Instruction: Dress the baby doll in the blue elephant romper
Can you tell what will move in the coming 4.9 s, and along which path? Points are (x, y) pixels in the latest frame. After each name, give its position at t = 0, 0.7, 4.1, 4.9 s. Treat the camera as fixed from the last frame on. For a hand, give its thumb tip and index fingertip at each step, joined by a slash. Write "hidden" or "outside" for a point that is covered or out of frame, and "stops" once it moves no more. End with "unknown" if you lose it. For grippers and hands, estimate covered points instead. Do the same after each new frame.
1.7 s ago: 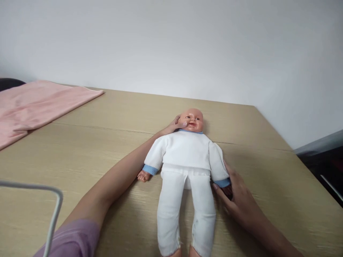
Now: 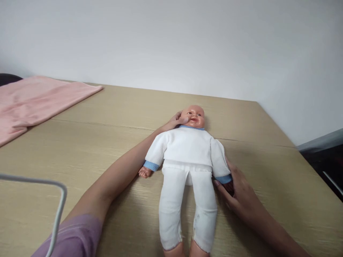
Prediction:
left hand: (188, 119)/(189, 113) (189, 119)/(190, 113) (216, 244)/(212, 219) outside
right hand: (217, 180)/(222, 158) (217, 180)/(222, 158) (239, 240)/(235, 238) outside

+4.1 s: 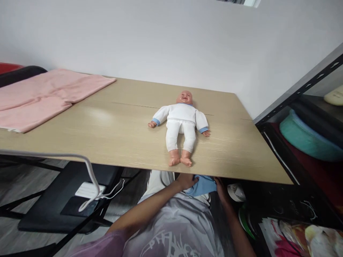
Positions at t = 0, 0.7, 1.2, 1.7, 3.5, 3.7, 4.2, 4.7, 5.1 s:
baby doll in white outfit: (181, 119) (181, 119) (181, 119) (181, 119) (181, 119) (181, 119) (181, 119) (181, 119) (181, 112)
blue elephant romper: (203, 186) (186, 185) (179, 185) (185, 163) (185, 161) (187, 160) (184, 164) (184, 158) (182, 147)
left hand: (198, 178)/(197, 168) (175, 193)/(168, 194) (182, 181)/(179, 169) (172, 145)/(173, 143) (175, 159)/(173, 169) (180, 161)/(180, 161) (173, 157)/(171, 158) (174, 150)/(172, 149) (174, 141)/(172, 140)
right hand: (212, 174)/(211, 177) (204, 185)/(198, 185) (197, 161)/(194, 152) (190, 155)/(195, 156) unknown

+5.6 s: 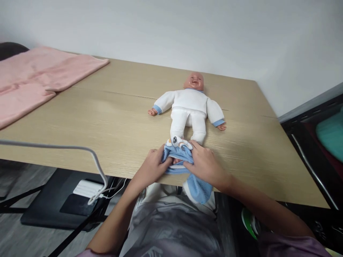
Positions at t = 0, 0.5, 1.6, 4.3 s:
blue elephant romper: (182, 161) (188, 149) (191, 140) (204, 140)
left hand: (173, 156)/(173, 155) (171, 148)/(172, 141) (173, 134)/(170, 129) (199, 144)/(203, 142)
right hand: (184, 158)/(182, 149) (187, 148)/(188, 146) (190, 147)/(187, 130) unknown

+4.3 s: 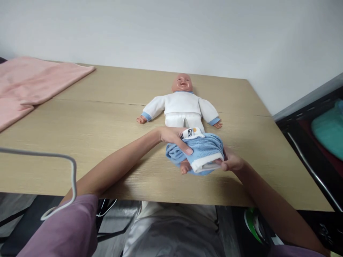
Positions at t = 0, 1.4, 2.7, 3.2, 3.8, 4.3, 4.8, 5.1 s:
baby doll in white outfit: (183, 113) (181, 113) (180, 115) (180, 115) (182, 116) (184, 117) (184, 119) (185, 123)
blue elephant romper: (196, 150) (193, 159) (184, 145) (183, 141) (184, 141) (185, 137) (187, 140) (185, 141)
left hand: (191, 157)/(197, 151) (191, 158)/(196, 145) (179, 140)/(179, 136) (171, 127)/(170, 124) (170, 123)/(168, 124) (173, 122)/(171, 120) (171, 128)/(168, 127) (170, 121)/(166, 121)

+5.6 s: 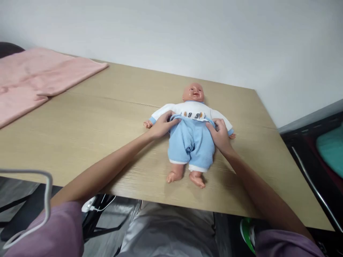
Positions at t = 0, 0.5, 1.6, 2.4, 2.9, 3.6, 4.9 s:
baby doll in white outfit: (192, 125) (194, 130) (192, 130) (193, 132) (194, 131) (195, 134) (192, 128)
blue elephant romper: (192, 139) (191, 144) (189, 144) (191, 146) (193, 145) (196, 147) (191, 141)
left hand: (181, 121)/(176, 122) (178, 122)/(173, 122) (177, 122)/(171, 126) (175, 126)/(173, 128) (179, 120)/(176, 121) (177, 129)/(175, 130) (179, 112)/(176, 117)
right hand: (207, 124)/(210, 127) (213, 126)/(211, 124) (212, 131)/(209, 134) (210, 135)/(211, 138) (214, 130)/(208, 128) (213, 130)/(215, 136) (213, 124)/(211, 123)

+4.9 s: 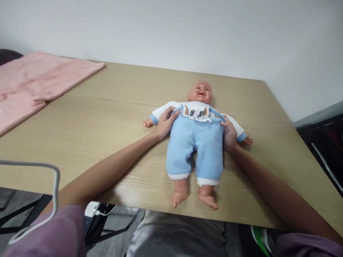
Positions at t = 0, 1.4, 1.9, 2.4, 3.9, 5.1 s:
left hand: (181, 110)/(178, 116) (176, 109)/(175, 114) (175, 111)/(175, 113) (174, 111)/(175, 112) (169, 109)/(168, 112) (172, 107)/(172, 108)
right hand: (220, 121)/(217, 120) (173, 97)/(175, 97) (169, 112)/(157, 106) (166, 110)/(160, 104) (184, 107)/(189, 111) (191, 102)/(194, 103)

